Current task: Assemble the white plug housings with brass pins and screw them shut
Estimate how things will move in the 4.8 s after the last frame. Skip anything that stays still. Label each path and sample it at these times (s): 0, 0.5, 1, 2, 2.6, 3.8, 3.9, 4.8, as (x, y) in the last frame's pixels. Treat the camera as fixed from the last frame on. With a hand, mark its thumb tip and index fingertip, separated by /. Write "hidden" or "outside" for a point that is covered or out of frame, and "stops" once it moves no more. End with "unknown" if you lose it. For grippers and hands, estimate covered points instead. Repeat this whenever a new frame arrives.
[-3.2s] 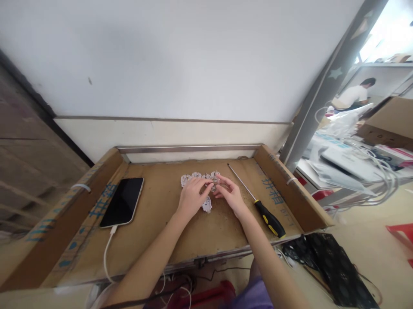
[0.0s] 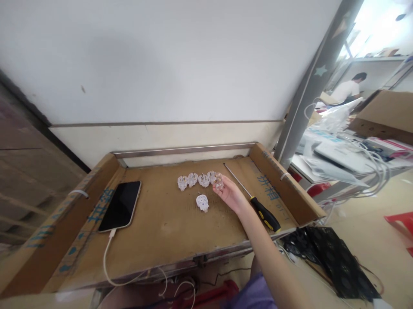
white plug body with brass pins: (219, 185) (218, 184) (219, 184) (212, 184) (207, 188) (205, 186) (205, 185) (209, 183)
white plug cover: (203, 203) (203, 203) (203, 203) (206, 184) (203, 188) (204, 182) (204, 183) (208, 180)
right hand: (221, 177)/(217, 175) (220, 177)/(217, 175) (221, 177)/(217, 175) (214, 182)/(213, 180) (208, 186)/(209, 183) (207, 187)/(207, 183) (207, 187)/(206, 183) (212, 184)/(210, 181)

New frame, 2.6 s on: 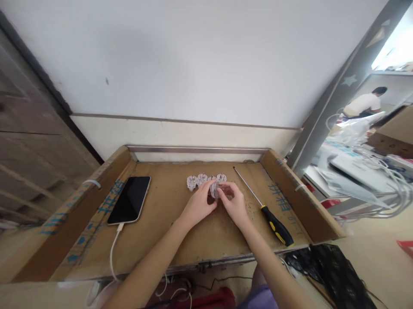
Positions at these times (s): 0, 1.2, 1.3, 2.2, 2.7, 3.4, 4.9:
white plug cover: (214, 190) (215, 184) (215, 185) (219, 182) stops
left hand: (214, 199)/(217, 181) (212, 186)/(214, 183) (212, 186)/(215, 183) (214, 188)/(214, 187) stops

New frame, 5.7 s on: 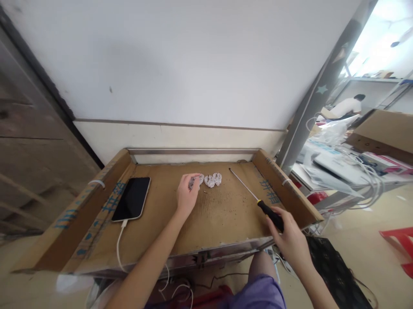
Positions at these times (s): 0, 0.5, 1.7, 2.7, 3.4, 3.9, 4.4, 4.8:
white plug body with brass pins: (192, 182) (193, 182) (212, 199) stops
white plug cover: (192, 183) (193, 183) (213, 202) stops
black and yellow screwdriver: (262, 205) (267, 186) (269, 180) (277, 186) (253, 191) (263, 178) (257, 174) (251, 174)
left hand: (197, 178)/(200, 177) (199, 177)/(201, 177) (217, 194)/(217, 191) (218, 193)/(220, 192) (221, 197)/(219, 197) (220, 204)/(218, 196) stops
right hand: (271, 217)/(274, 208) (279, 161)/(283, 171) (298, 145)/(298, 156) (318, 151)/(312, 163) (266, 161)/(274, 167) (287, 135)/(293, 146) (275, 134)/(279, 144) (262, 135)/(268, 145)

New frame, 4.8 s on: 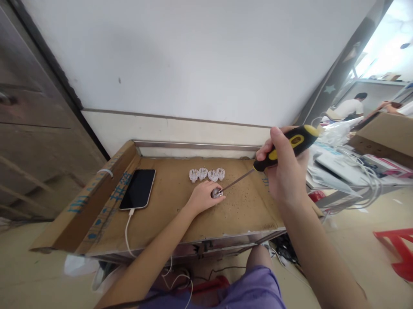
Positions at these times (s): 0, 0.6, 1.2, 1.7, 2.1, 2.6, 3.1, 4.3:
black and yellow screwdriver: (261, 165) (257, 163) (238, 152) (225, 157) (229, 149) (225, 155) (220, 155) (229, 148)
right hand: (274, 128)/(278, 139) (267, 127)/(271, 137) (249, 128)/(247, 106) (211, 135)/(216, 127) (211, 123)/(220, 121) (213, 137)/(212, 130) (209, 142)/(193, 130) (214, 123)/(221, 114)

